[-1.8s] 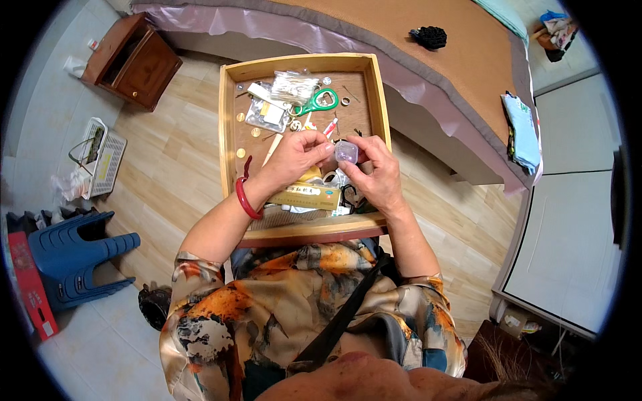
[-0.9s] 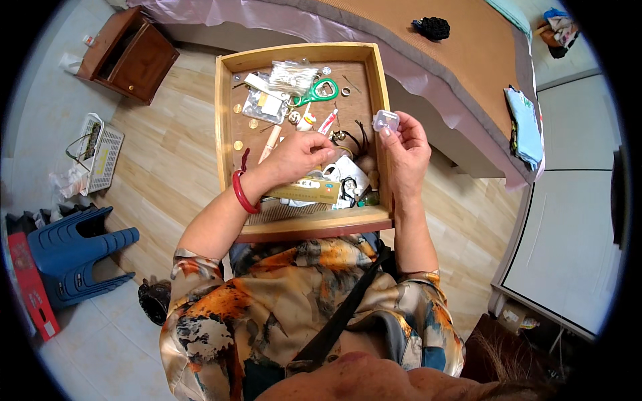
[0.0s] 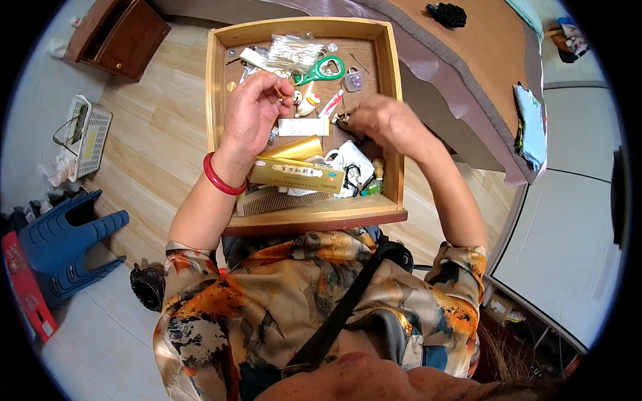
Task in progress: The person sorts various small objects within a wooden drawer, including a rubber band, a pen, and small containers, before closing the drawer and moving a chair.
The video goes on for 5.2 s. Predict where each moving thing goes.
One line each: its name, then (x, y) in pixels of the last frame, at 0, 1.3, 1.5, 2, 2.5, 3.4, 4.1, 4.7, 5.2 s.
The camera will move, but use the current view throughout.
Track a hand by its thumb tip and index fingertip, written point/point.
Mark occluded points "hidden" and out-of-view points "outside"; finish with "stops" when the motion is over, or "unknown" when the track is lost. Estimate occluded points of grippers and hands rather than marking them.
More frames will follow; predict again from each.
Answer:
pale rubber band: hidden (368, 137) (371, 140) (364, 142) (387, 129) (335, 116) (324, 103) (316, 96) (320, 98)
twisted pale rubber band: hidden hidden hidden hidden hidden hidden hidden (356, 70) (322, 103)
left hand: (270, 76)/(277, 86) (283, 81)/(293, 91) (300, 91)/(310, 96) (346, 161)/(346, 151) (348, 152)/(349, 147) (322, 109)/(331, 117) (312, 98)/(318, 104) (309, 90)/(317, 96) (311, 88)/(322, 97)
right hand: (364, 123)/(359, 122) (380, 130)/(380, 138) (385, 137)/(384, 142) (381, 135)/(377, 138) (403, 122)/(400, 126) (351, 105)/(350, 111) (329, 57)/(334, 55) (369, 59)/(374, 63) (334, 94)/(336, 97)

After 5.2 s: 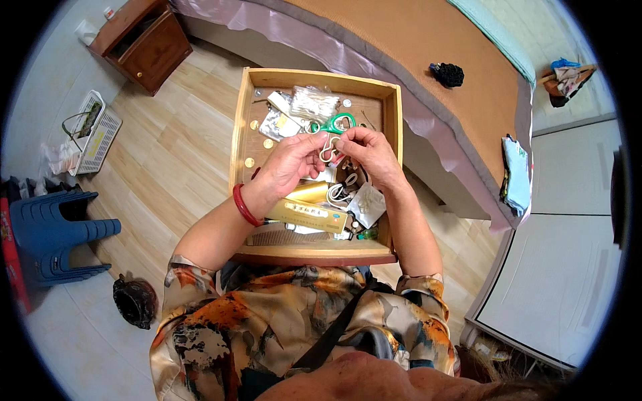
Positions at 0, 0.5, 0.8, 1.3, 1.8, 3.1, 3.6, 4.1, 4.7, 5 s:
pale rubber band: (327, 146) (330, 152) (331, 152) (330, 147) (329, 142) (282, 120) (247, 132) (252, 169) stops
twisted pale rubber band: (328, 150) (334, 153) (332, 158) (336, 153) (337, 148) (282, 120) (249, 135) (252, 171) stops
left hand: (321, 137)/(329, 146) (328, 142)/(333, 155) (330, 149)/(329, 155) (320, 140)/(327, 146) (322, 144)/(320, 131) (277, 108)/(290, 118) (240, 138)/(259, 120) (260, 187)/(261, 158) stops
right hand: (339, 144)/(340, 146) (339, 149)/(341, 143) (339, 150)/(340, 139) (343, 144)/(342, 136) (348, 139)/(349, 133) (358, 132)/(351, 127) (340, 185)/(331, 178) (354, 157)/(350, 145) (358, 207)/(351, 198) (355, 179)/(343, 164)

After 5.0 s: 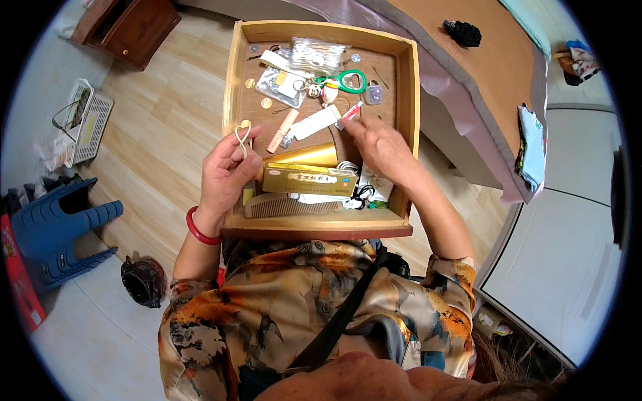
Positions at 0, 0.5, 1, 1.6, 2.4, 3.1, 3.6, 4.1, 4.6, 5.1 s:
gold cardboard box: (309, 180) (300, 179) (309, 173) (312, 86) (307, 135) (303, 139) stops
gold tube: (306, 156) (292, 159) (291, 161) (292, 103) (298, 113) stops
white packet of metal rings: (376, 183) (376, 183) (376, 183) (376, 183) (376, 183) (376, 183) (376, 183) (367, 186) (375, 200) (376, 199)
black hair tie: (365, 193) (365, 193) (365, 193) (365, 193) (365, 193) (365, 193) (383, 177) (365, 124) stops
right hand: (363, 140)/(349, 124) (317, 192)/(315, 148) (331, 190)/(327, 154) (327, 113)/(334, 84) (334, 140)/(323, 112) (379, 174)/(368, 155) (393, 174)/(396, 164) (380, 189)/(376, 175) (392, 208)/(387, 197) (383, 197)/(386, 190)

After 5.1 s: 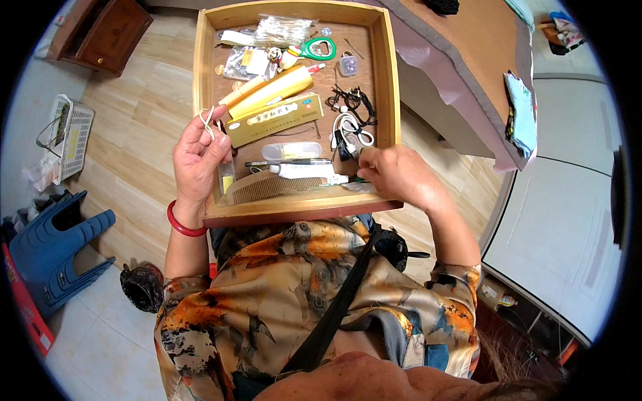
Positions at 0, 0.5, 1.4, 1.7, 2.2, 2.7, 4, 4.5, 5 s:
pale rubber band: (208, 122) (207, 125) (215, 125) (235, 131) (272, 141) (271, 143) hidden hidden (175, 151)
twisted pale rubber band: (209, 124) (208, 127) (215, 127) (236, 132) (272, 141) (271, 143) hidden hidden (175, 151)
coiled white cable: (349, 131) (338, 112) (332, 116) stops
white packet of metal rings: (359, 175) (362, 175) (354, 164) (354, 164) hidden hidden hidden hidden (336, 165)
short dark strip: hidden hidden (339, 125) (324, 132) (300, 142) (295, 143) hidden hidden hidden
left hand: (225, 136)/(221, 107) (225, 139)/(220, 109) (232, 135)/(236, 122) (252, 141)/(259, 138) (286, 154)/(288, 156) (290, 158)/(286, 161) (136, 278)/(135, 278) (123, 260)/(126, 258) (185, 154)/(193, 152)
right hand: (368, 173)/(371, 165) (365, 152)/(354, 115) (357, 110)/(354, 110) (346, 115)/(340, 117) (320, 122)/(317, 125) (310, 127)/(316, 133) (311, 116)/(317, 120) (324, 119)/(327, 128) (349, 165)/(348, 147)

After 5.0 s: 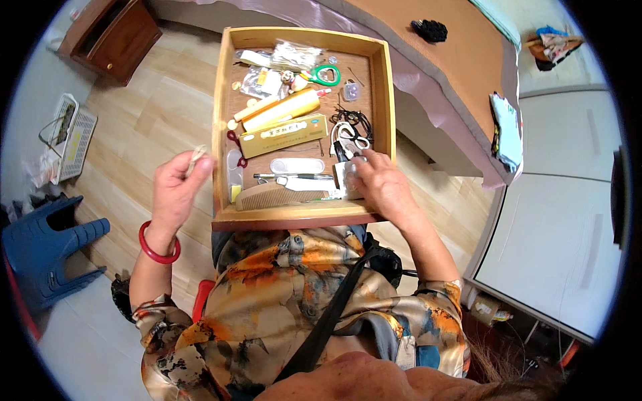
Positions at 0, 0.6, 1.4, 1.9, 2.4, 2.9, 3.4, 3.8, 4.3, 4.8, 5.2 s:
pale rubber band: (197, 157) (253, 120) (317, 87) (324, 94) (332, 109) (326, 104) (298, 60) hidden hidden hidden (357, 131)
twisted pale rubber band: (197, 157) (253, 120) (317, 87) (324, 94) (332, 109) (326, 104) (298, 60) hidden hidden hidden (357, 131)
coiled white cable: (347, 137) (363, 134) (345, 101) (354, 96) (357, 118) (349, 114) (326, 69) (318, 73) stops
white packet of metal rings: (349, 178) (349, 179) (356, 176) (356, 176) (356, 176) (356, 176) (356, 176) (356, 176) (340, 171) (335, 114) (335, 114)
small wooden gourd: hidden hidden (372, 172) (372, 172) (372, 172) (372, 172) (372, 172) (372, 172) (372, 172) (369, 170) (354, 141)
wooden drawer: (304, 127) (304, 127) (313, 126) (323, 123) (323, 123) (323, 123) (328, 127) stops
left hand: (207, 161)/(213, 161) (340, 127)/(338, 121) (327, 101)/(321, 100) (333, 104)/(327, 109) (340, 121)/(334, 124) (334, 116)/(328, 119) (313, 72)/(307, 74) (337, 126)/(338, 114) (331, 159)/(332, 147) (350, 164)/(357, 162) (345, 135)/(349, 131)
right hand: (360, 180)/(359, 162) (348, 202)/(348, 186) (345, 206)/(344, 195) (353, 169)/(346, 153) (365, 148)/(356, 137) (361, 154)/(349, 141) (338, 215)/(338, 204) (333, 223)/(335, 214) (331, 225)/(334, 215) (334, 231)/(335, 219) (333, 230)/(334, 218)

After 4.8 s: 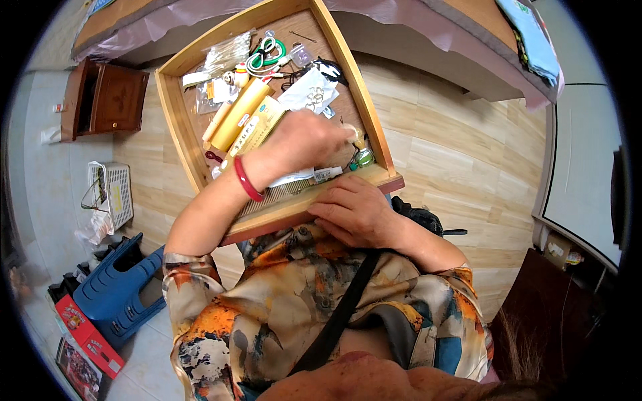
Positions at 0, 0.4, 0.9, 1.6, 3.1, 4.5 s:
pale rubber band: hidden (332, 96) (341, 134) (339, 142) (260, 136) (264, 139)
twisted pale rubber band: hidden (332, 96) (341, 134) (339, 142) (260, 136) (264, 139)
small wooden gourd: (356, 138) (331, 110) (323, 100) stops
thin metal pick: hidden hidden hidden hidden (284, 132) (300, 120)
left hand: (334, 138)/(343, 132) (319, 106)/(323, 100) (338, 141)/(333, 131) (342, 151)/(327, 138) (250, 143)/(258, 139) (252, 145)/(261, 141)
right hand: (326, 220)/(318, 210) (327, 219)/(317, 208) (323, 217)/(316, 208) (324, 218)/(315, 209) (301, 127)/(310, 122) (317, 131)/(318, 128)

